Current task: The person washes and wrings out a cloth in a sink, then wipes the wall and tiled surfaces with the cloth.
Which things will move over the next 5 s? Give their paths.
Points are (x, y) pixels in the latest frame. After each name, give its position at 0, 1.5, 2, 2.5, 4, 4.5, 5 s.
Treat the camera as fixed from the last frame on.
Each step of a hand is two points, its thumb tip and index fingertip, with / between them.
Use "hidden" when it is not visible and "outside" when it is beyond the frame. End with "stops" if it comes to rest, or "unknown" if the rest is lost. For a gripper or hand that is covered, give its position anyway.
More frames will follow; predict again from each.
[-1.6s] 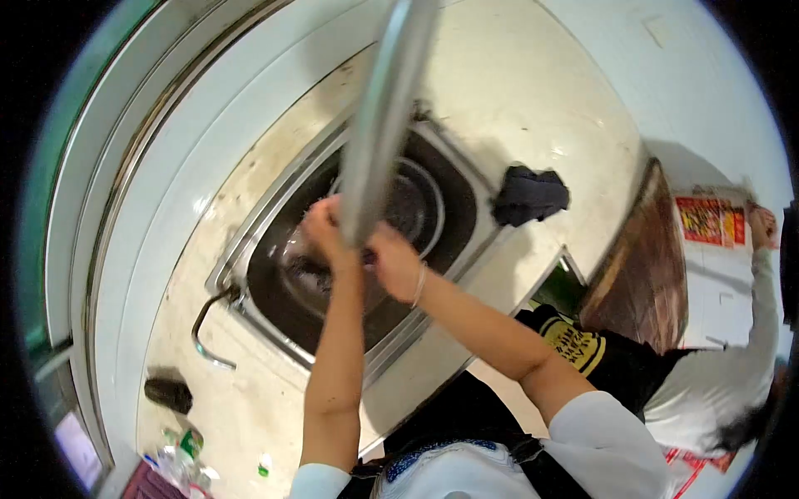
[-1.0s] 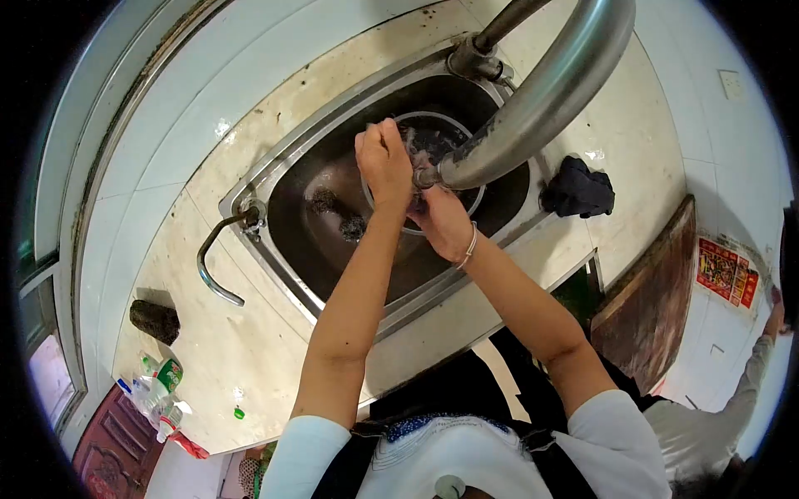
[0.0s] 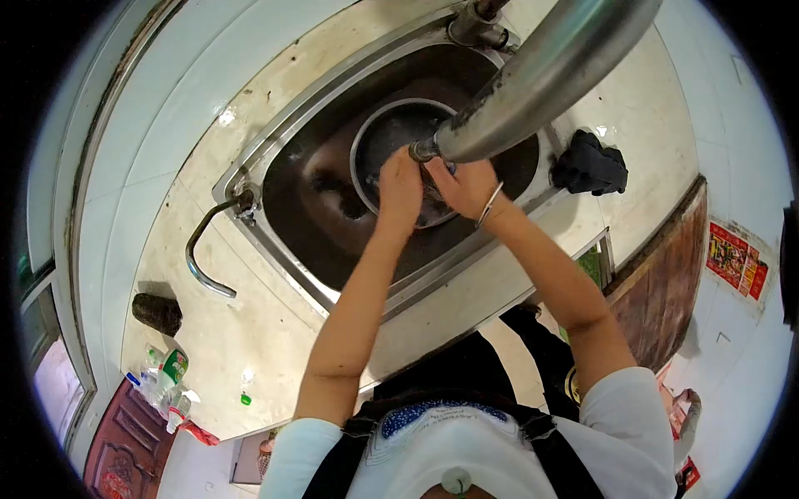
pink and blue patterned cloth: (429, 190) (394, 160) (424, 223) (407, 176) (445, 212) (447, 269) (433, 213)
left hand: (413, 148)/(417, 153) (397, 232)/(394, 216) (383, 230)/(379, 209) (394, 238)/(383, 213) (440, 235)/(435, 182) (428, 234)/(495, 227) (451, 238)/(437, 215)
right hand: (436, 143)/(436, 146) (428, 199)/(431, 188) (494, 200)/(470, 179) (425, 184)/(422, 175) (443, 228)/(430, 176) (450, 219)/(431, 214) (445, 212)/(426, 190)

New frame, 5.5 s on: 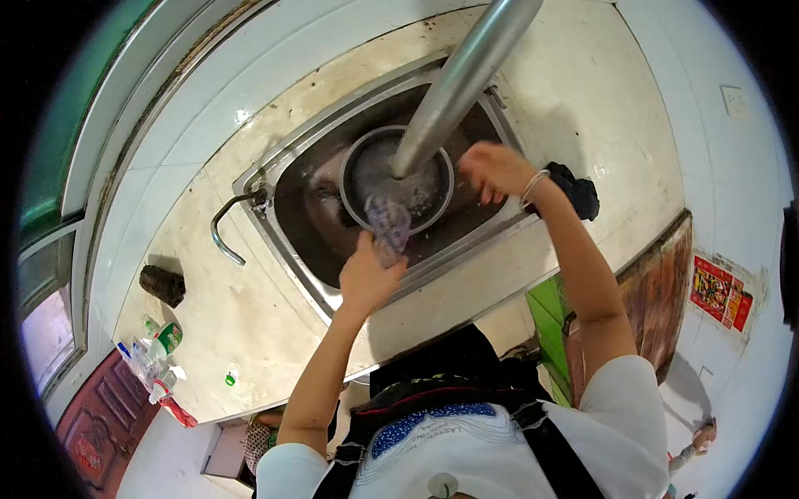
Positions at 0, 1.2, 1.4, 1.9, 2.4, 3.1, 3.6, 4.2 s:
pink and blue patterned cloth: (388, 226) (372, 332) (399, 360) (505, 491) outside outside outside outside
left hand: (400, 257)/(372, 234) (366, 358)/(372, 331) (384, 368)/(384, 341) outside/(516, 493) outside outside outside outside
right hand: (464, 164)/(464, 168) (478, 261)/(470, 262) (477, 377)/(470, 377) (489, 490)/(516, 481) outside outside outside outside

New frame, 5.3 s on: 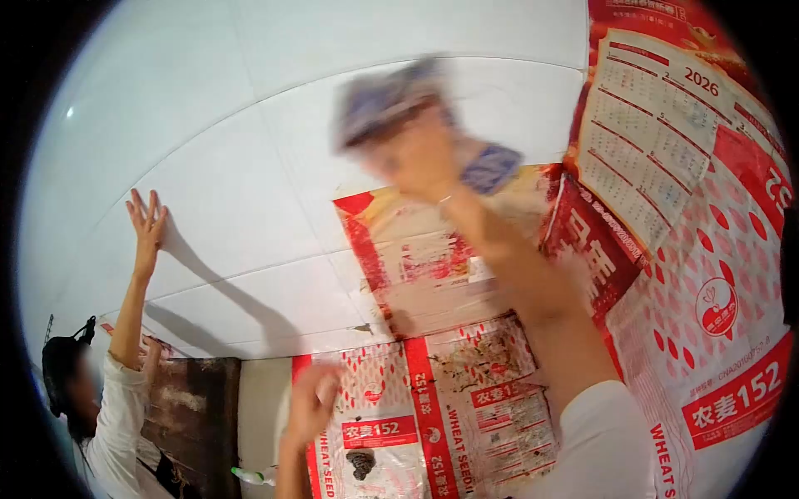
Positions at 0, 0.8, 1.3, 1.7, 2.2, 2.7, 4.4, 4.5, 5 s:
pink and blue patterned cloth: (406, 115) (236, 40) outside outside outside outside outside (205, 20) (308, 231)
left hand: (335, 378)/(340, 367) (282, 201)/(267, 172) (283, 201)/(265, 175) (283, 201)/(264, 175) (280, 202)/(262, 173) (282, 202)/(265, 175) (247, 431)/(244, 420) (269, 447)/(271, 434) (284, 433)/(291, 420)
right hand: (384, 151)/(395, 129) (227, 65)/(219, 39) outside outside outside unknown

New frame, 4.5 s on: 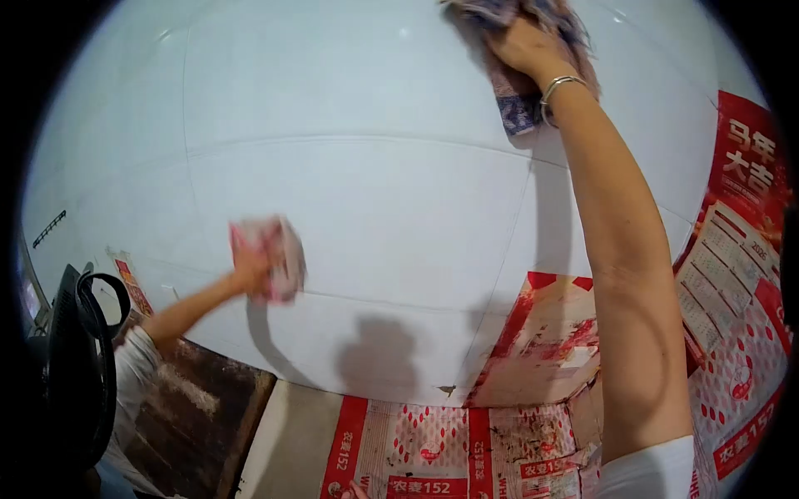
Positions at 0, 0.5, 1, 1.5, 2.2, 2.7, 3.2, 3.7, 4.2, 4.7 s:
pink and blue patterned cloth: (524, 50) (480, 287) hidden hidden (516, 250) (471, 345) (403, 296) (419, 405) (495, 253) (435, 372)
left hand: (347, 493)/(358, 480) (373, 481)/(391, 469) (445, 490)/(449, 480) outside outside outside outside outside outside outside
right hand: (491, 41)/(503, 27) (472, 312)/(452, 292) (549, 332)/(544, 310) (559, 365)/(554, 350) (502, 240)/(509, 216) (472, 330)/(462, 312) (369, 254)/(361, 219) (432, 400)/(424, 396) (508, 229)/(513, 222) (445, 364)/(436, 359)

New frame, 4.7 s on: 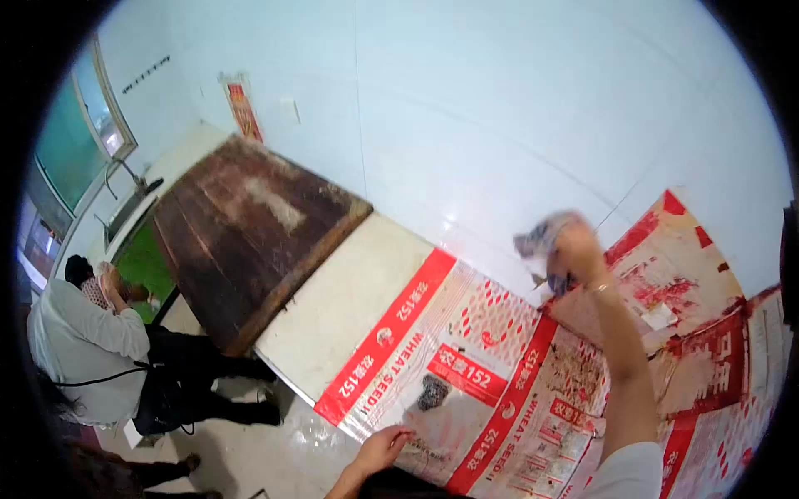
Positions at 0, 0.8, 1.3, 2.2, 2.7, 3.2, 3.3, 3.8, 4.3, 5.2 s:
pink and blue patterned cloth: (549, 246) (352, 480) (297, 463) (267, 453) (244, 472) (246, 472) (256, 470) (239, 476) (242, 476) (378, 404)
left hand: (405, 434)/(407, 428) (357, 490)/(358, 451) (293, 457)/(302, 429) (255, 445)/(253, 421) (231, 464)/(227, 446) (231, 464)/(229, 441) (246, 466)/(243, 445) (223, 469)/(224, 441) (230, 472)/(234, 456) (301, 412)/(333, 411)
right hand: (562, 242)/(556, 234) (374, 482)/(370, 466) (365, 496)/(359, 489) (339, 443)/(338, 444) (287, 451)/(290, 454) (298, 469)/(294, 465) (348, 457)/(342, 440) (728, 372)/(750, 339) (479, 403)/(497, 360) (387, 402)/(394, 379)

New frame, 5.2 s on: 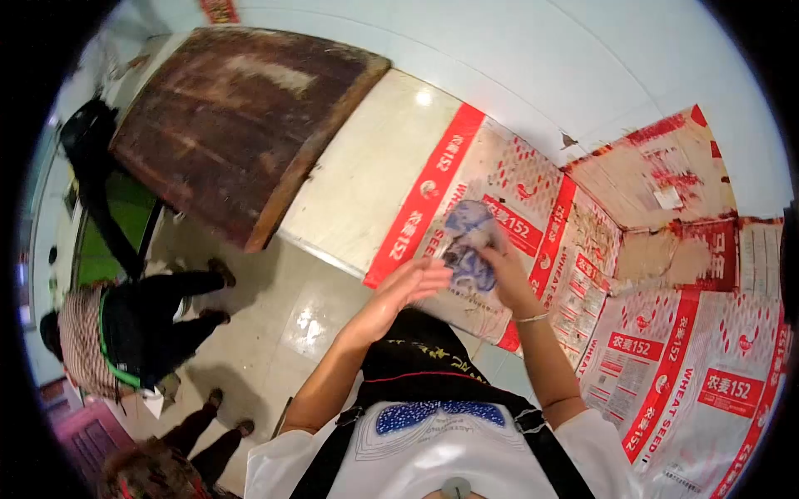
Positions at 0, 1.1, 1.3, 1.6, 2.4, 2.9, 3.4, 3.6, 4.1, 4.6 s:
pink and blue patterned cloth: (469, 247) (477, 97) (510, 117) (399, 47) (496, 53) outside outside outside outside outside
left hand: (415, 265)/(439, 258) (381, 180)/(392, 178) (375, 186)/(388, 182) (349, 177)/(360, 172) (350, 164)/(361, 160) (345, 126)/(354, 125) (314, 138)/(323, 134) (317, 133)/(325, 129) (321, 129)/(331, 129) (319, 120)/(329, 119)
right hand: (482, 242)/(481, 218) (479, 98)/(472, 96) (507, 120)/(497, 115) (412, 40)/(389, 41) (502, 60)/(481, 55) outside outside outside outside outside

